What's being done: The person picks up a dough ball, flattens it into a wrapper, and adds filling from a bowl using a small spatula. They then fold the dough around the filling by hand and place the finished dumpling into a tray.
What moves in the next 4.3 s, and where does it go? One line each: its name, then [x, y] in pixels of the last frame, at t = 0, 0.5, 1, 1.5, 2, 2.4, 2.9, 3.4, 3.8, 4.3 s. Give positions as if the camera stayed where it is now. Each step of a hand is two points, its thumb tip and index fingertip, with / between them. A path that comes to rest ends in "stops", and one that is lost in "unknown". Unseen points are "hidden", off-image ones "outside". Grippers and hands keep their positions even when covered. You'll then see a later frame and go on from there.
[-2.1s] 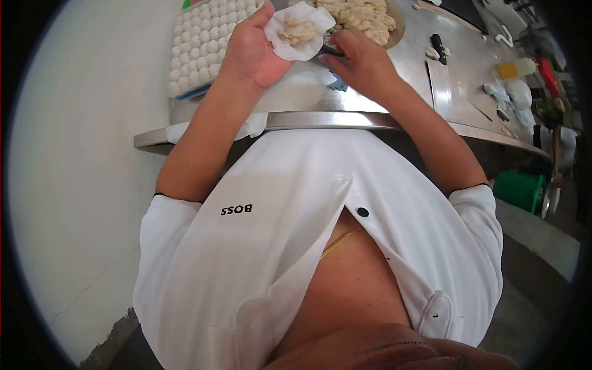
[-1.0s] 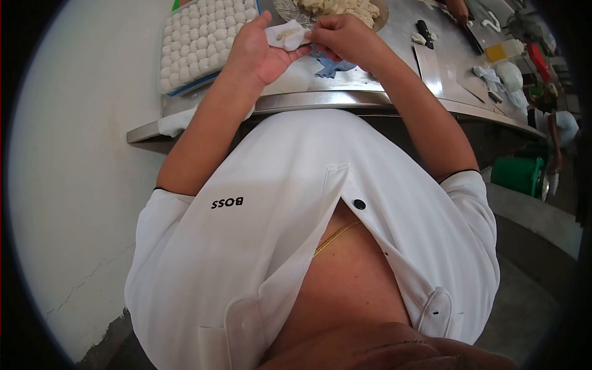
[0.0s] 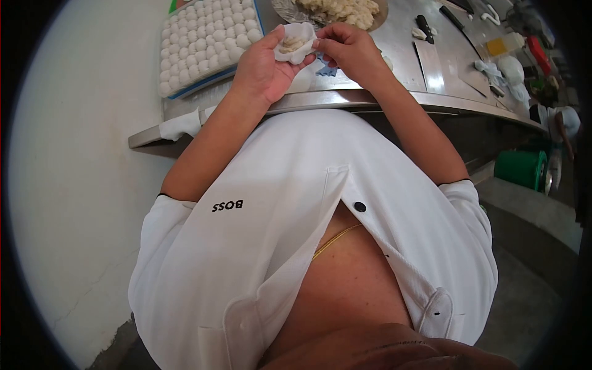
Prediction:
white dumpling with filling: [295, 43] [298, 53] [301, 57] [304, 59] [306, 55] [306, 51] [306, 52] [311, 46] [314, 45] [309, 44]
left hand: [280, 25]/[297, 27] [293, 39]/[306, 41] [305, 46]/[308, 45] [309, 45]/[310, 48] [306, 44]/[309, 47] [297, 42]/[299, 46] [295, 47]/[294, 49] [315, 59]/[314, 54] [320, 57]/[314, 48] [316, 49]/[308, 42]
right hand: [315, 42]/[314, 41] [316, 50]/[314, 48] [316, 54]/[313, 48] [319, 55]/[315, 48] [319, 55]/[318, 49] [320, 47]/[319, 42] [320, 50]/[318, 44] [327, 42]/[326, 39] [329, 41]/[326, 39] [324, 45]/[320, 44]

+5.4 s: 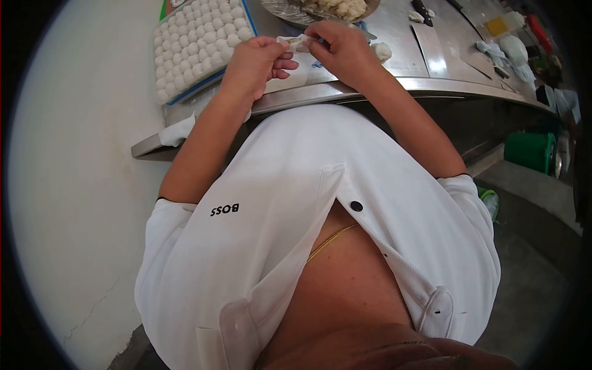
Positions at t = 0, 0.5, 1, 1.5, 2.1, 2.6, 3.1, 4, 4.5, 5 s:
white dumpling with filling: [294, 43] [295, 41] [293, 39] [295, 45] [296, 45] [295, 46] [297, 46] [304, 43] [309, 44] [308, 45]
left hand: [285, 41]/[286, 44] [276, 37]/[281, 39] [297, 40]/[292, 29] [298, 41]/[296, 38] [293, 42]/[293, 37] [291, 41]/[294, 38] [293, 41]/[295, 39] [291, 29]/[314, 35] [293, 30]/[314, 36] [295, 31]/[312, 36]
right hand: [309, 40]/[310, 31] [310, 36]/[311, 31] [312, 37]/[313, 29] [310, 42]/[309, 35] [309, 44]/[306, 34] [310, 46]/[306, 36] [308, 47]/[305, 38] [320, 34]/[311, 30] stops

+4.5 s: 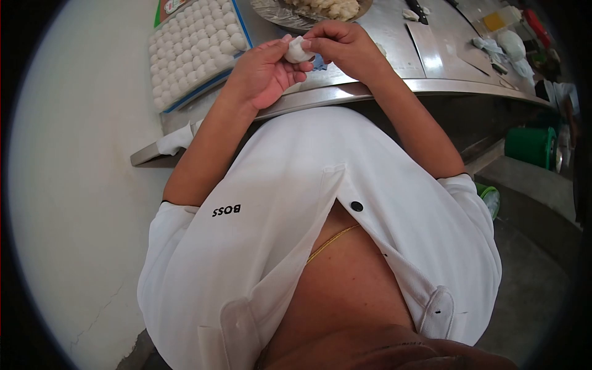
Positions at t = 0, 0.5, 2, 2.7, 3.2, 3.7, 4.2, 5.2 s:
white dumpling with filling: [298, 50] [297, 52] [289, 58] [265, 55] [232, 39] [224, 37] [227, 37] [258, 55]
left hand: [282, 37]/[303, 42] [283, 37]/[301, 42] [274, 43]/[296, 48] [254, 39]/[274, 44] [210, 40]/[211, 46] [228, 48]/[217, 42] [220, 48]/[210, 45] [151, 85]/[152, 93]
right hand: [306, 41]/[302, 41] [306, 38]/[303, 40] [301, 41]/[298, 46] [277, 64]/[274, 42] [236, 37]/[241, 37] [232, 41]/[241, 37] [232, 34]/[242, 35] [249, 44]/[255, 43]

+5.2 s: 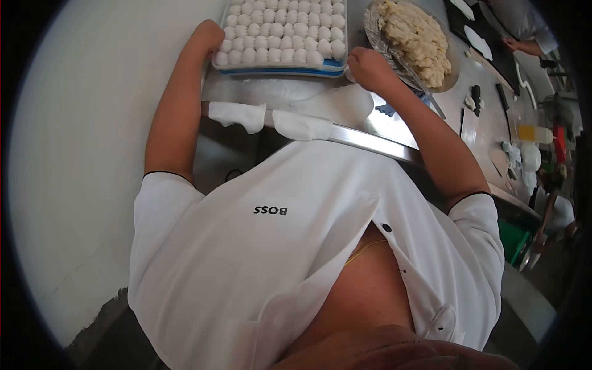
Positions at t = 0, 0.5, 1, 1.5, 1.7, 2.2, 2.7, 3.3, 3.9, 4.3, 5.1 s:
clear plastic tray of dumplings: [282, 28] [281, 21] [286, 5] [288, 5] [285, 3] [292, 7] [281, 2] [268, 7] [264, 9] stops
left hand: [217, 34]/[214, 42] [219, 31]/[217, 38] [219, 25]/[219, 31] [259, 41]/[260, 45] [258, 40]/[258, 46] outside outside outside outside stops
right hand: [348, 60]/[351, 60] [339, 50]/[340, 51] outside outside outside outside outside outside outside outside outside

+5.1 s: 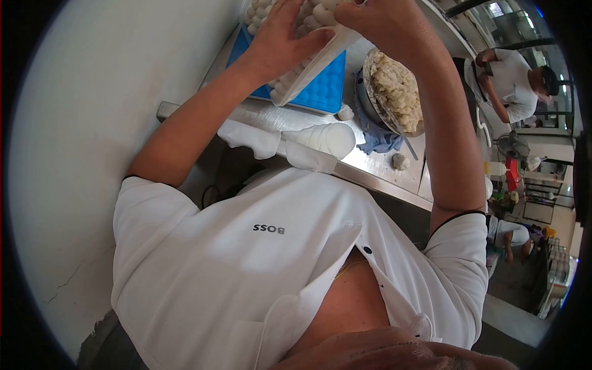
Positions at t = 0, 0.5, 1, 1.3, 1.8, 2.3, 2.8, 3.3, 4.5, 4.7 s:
white dumpling with filling: [345, 113] [345, 113] [345, 113] [345, 113] [345, 113] [345, 113] [345, 113] [345, 113] [329, 88] [329, 92]
clear plastic tray of dumplings: [296, 37] [296, 38] [307, 42] [310, 44] [290, 59] [286, 62] [281, 63] [278, 71] [278, 61] [278, 61]
left hand: [327, 32]/outside [333, 26]/outside [273, 35]/[252, 34] [272, 44]/[252, 48] [249, 33]/[233, 47] [241, 29]/[223, 41] [239, 30]/[218, 42] [240, 33]/[220, 41] [315, 83]/[315, 74] [315, 82]/[316, 75]
right hand: [345, 7]/[358, 8] [340, 10]/[353, 8] [378, 15]/[392, 22] [383, 42]/[384, 43] [345, 80]/[344, 82] [339, 88]/[337, 92] [340, 94]/[343, 69] [350, 94]/[354, 81] [328, 97]/[332, 85] [329, 98]/[333, 89]

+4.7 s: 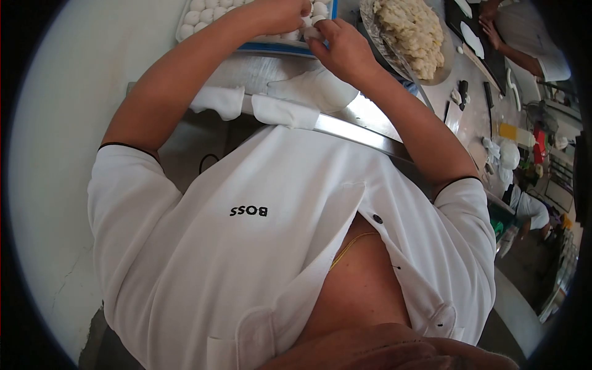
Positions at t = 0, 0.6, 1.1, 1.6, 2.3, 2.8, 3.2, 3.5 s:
white dumpling with filling: [312, 32] [308, 27] [344, 18] [322, 28] [307, 33] stops
left hand: [297, 24]/[298, 15] [301, 18]/[301, 11] [314, 35]/outside [310, 27]/outside [311, 18]/outside [312, 19]/outside [309, 23]/outside [308, 24]/outside
right hand: [313, 39]/[318, 28] [307, 39]/[311, 31] [350, 12]/[351, 20] [323, 29]/[325, 22] [305, 33]/[315, 26] [312, 39]/[318, 30] [305, 36]/[314, 32] [304, 34]/[315, 30]

